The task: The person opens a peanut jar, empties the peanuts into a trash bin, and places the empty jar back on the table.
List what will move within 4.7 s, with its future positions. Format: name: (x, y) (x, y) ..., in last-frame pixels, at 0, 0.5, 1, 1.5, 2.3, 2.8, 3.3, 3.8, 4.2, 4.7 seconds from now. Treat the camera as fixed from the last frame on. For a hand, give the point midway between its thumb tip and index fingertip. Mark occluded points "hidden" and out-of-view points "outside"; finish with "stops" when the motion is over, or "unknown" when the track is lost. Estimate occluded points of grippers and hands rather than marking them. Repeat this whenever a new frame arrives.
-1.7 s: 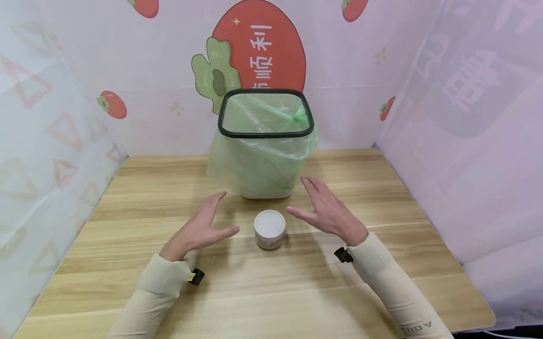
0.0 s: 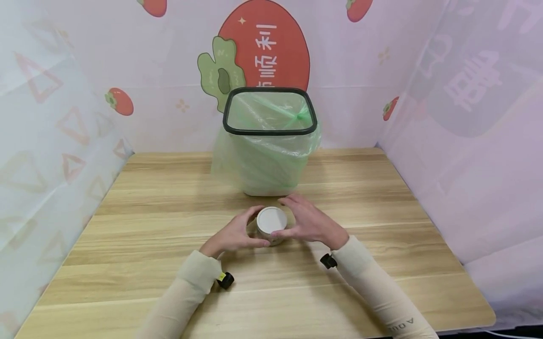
clear peanut jar: (271, 235) (268, 234) (266, 233) (265, 223) (264, 211) (264, 203) stops
white round jar lid: (271, 220) (272, 220) (271, 221) (268, 212) (266, 200) (265, 191) stops
left hand: (264, 226) (269, 228) (269, 229) (268, 218) (266, 205) (268, 197) (268, 193) (270, 195) stops
right hand: (271, 219) (266, 225) (265, 225) (262, 216) (259, 204) (259, 195) (260, 193) (262, 195) stops

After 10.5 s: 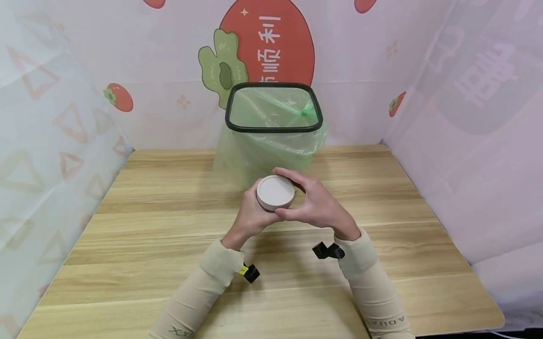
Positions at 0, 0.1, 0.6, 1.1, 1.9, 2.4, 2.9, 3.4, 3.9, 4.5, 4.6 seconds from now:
white round jar lid: (276, 190) (275, 190) (276, 190) (276, 190) (276, 189) (276, 190) (277, 190) (278, 190) (276, 189) (284, 186) (288, 185)

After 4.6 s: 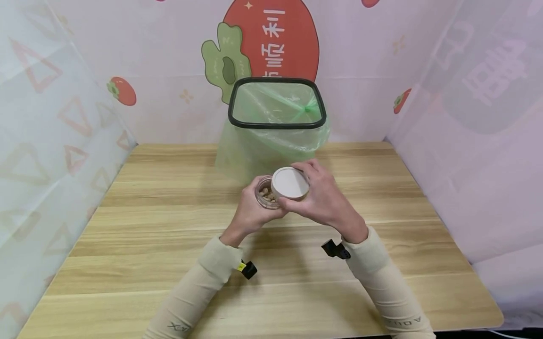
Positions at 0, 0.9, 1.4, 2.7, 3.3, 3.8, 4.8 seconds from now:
clear peanut jar: (269, 194) (268, 192) (269, 192) (269, 192) (268, 191) (259, 188) (225, 160)
white round jar lid: (290, 183) (312, 196) (306, 214) (303, 223) stops
left hand: (278, 194) (276, 192) (276, 194) (276, 193) (276, 193) (267, 188) (236, 158)
right hand: (281, 185) (303, 199) (301, 216) (298, 226) (298, 213) (312, 176) (324, 119)

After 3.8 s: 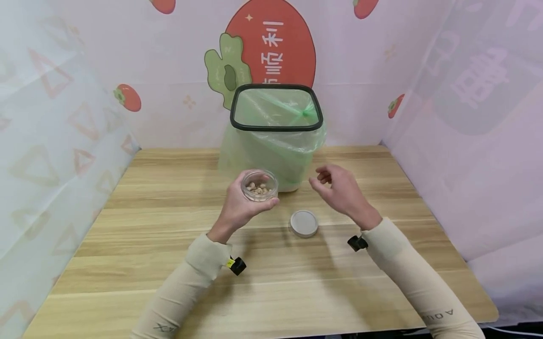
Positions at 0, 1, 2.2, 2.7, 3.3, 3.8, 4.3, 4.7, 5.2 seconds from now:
clear peanut jar: (260, 187) (228, 160) (201, 118) (200, 110) (200, 95) (202, 94) (205, 88) (210, 83) (221, 84)
left hand: (267, 188) (238, 159) (209, 110) (207, 104) (206, 88) (206, 87) (207, 84) (212, 84) (218, 84)
right hand: (310, 176) (321, 121) (316, 107) (314, 112) stops

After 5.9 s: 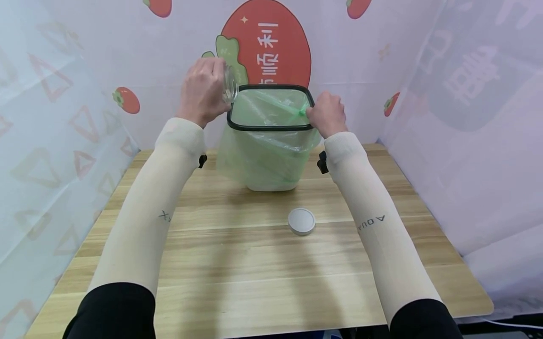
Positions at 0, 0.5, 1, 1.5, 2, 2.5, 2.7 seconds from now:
clear peanut jar: (227, 84) (230, 83) (232, 82) (232, 84) (233, 86) (236, 86) (238, 86)
left hand: (221, 80) (224, 77) (225, 75) (224, 74) (226, 69) (230, 67) (232, 66)

